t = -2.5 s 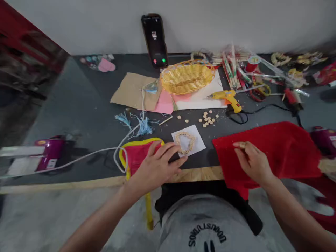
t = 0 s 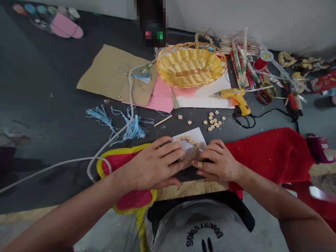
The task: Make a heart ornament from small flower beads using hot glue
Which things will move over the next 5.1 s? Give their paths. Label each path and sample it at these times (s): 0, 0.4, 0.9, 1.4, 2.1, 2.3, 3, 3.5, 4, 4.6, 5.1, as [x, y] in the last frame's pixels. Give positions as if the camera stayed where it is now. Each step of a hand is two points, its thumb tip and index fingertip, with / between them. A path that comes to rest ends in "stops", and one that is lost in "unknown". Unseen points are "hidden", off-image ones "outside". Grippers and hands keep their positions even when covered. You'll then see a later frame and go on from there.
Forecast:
yellow wicker basket: [191, 66] [191, 66] [191, 66] [191, 66] [191, 66] [191, 66] [192, 70] [206, 70] [214, 61] [215, 56] [215, 56]
right hand: [197, 172]/[194, 165] [197, 171]/[194, 165] [200, 169]/[197, 162] [199, 122]/[196, 118] [174, 42]/[163, 37] [165, 32]/[152, 30] [169, 42]/[162, 41] [197, 48]/[186, 49] [201, 37]/[196, 32] [213, 147]/[204, 146] [204, 153]/[198, 156]

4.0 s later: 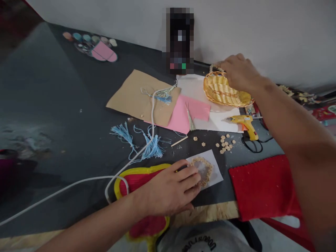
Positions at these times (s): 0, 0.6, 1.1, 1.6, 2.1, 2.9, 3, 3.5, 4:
left hand: [196, 206]/[199, 188] [197, 210]/[202, 193] [197, 208]/[201, 192] [196, 209]/[200, 192] [197, 208]/[200, 192] [198, 190]/[202, 189] [199, 189]/[200, 187] [200, 189]/[199, 187] [198, 191]/[202, 189]
right hand: [220, 73]/[214, 68] [229, 172]/[221, 171] [218, 176]/[211, 179] [217, 174]/[214, 176] [219, 174]/[213, 175] [190, 82]/[177, 72] [185, 77]/[173, 67] [177, 74]/[172, 67] [212, 109]/[215, 107]

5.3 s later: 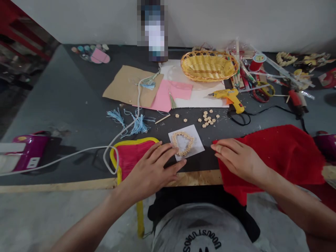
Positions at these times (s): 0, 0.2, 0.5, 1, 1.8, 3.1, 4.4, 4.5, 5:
left hand: [176, 171]/[184, 160] [173, 151]/[182, 145] [185, 156]/[190, 146] [187, 158]/[190, 145] [186, 156]/[190, 144] [177, 161]/[172, 124] [176, 155]/[179, 119] stops
right hand: [219, 152]/[212, 147] [207, 137]/[200, 136] [198, 142]/[197, 138] [199, 138]/[196, 139] [199, 139]/[197, 141] [206, 138]/[201, 134] [211, 163]/[205, 156] [211, 164]/[204, 157] [208, 168]/[201, 162]

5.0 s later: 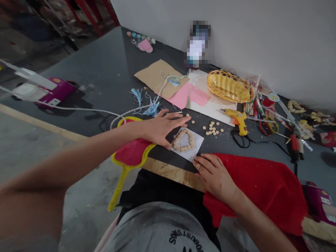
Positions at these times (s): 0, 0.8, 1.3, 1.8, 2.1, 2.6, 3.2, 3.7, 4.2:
left hand: [172, 147]/[190, 118] [173, 148]/[190, 117] [173, 148]/[190, 117] [181, 153]/[189, 129] [182, 153]/[184, 144] [183, 151]/[185, 146] [182, 150]/[185, 148] [182, 153]/[186, 146] [151, 137]/[155, 132]
right hand: [197, 172]/[193, 164] [199, 153]/[190, 149] [199, 152]/[190, 149] [198, 153]/[191, 151] [197, 153]/[192, 152] [198, 153]/[192, 152] [198, 153]/[193, 154] [198, 153]/[192, 152] [213, 147]/[209, 142]

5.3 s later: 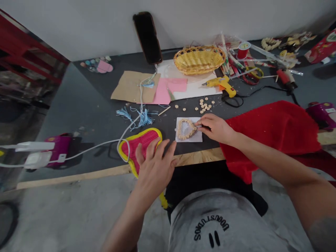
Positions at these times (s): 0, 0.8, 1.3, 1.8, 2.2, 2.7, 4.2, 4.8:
left hand: [174, 158]/[178, 144] [169, 141]/[173, 131] [182, 141]/[183, 131] [183, 138]/[183, 134] [183, 138]/[182, 135] [183, 136]/[183, 135] [183, 138]/[184, 134] [183, 139]/[184, 135]
right hand: [198, 128]/[195, 127] [198, 126]/[197, 128] [195, 132]/[193, 130] [188, 138]/[188, 133] [188, 136]/[190, 136] [188, 137]/[191, 136] [191, 134]/[190, 134] [190, 133]/[188, 129]

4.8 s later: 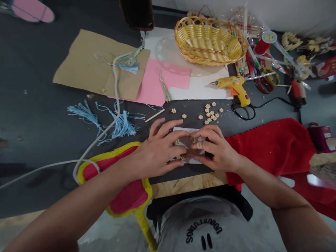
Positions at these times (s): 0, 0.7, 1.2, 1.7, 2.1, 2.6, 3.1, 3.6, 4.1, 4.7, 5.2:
left hand: [184, 161]/[185, 155] [177, 147]/[180, 146] [184, 166]/[190, 161] [183, 167]/[190, 160] [184, 167]/[190, 160] [172, 142]/[182, 142] [157, 155]/[168, 158] [170, 181]/[173, 165] [172, 181]/[176, 165] [174, 178]/[175, 163] [165, 167]/[170, 157]
right hand: [195, 157]/[193, 151] [203, 119]/[200, 116] [202, 148]/[200, 142] [196, 152]/[195, 149] [196, 151]/[194, 150] [202, 147]/[198, 143] [231, 148]/[217, 145] [223, 145]/[206, 141] [222, 144]/[206, 141] [221, 146]/[205, 144] [220, 150]/[206, 150]

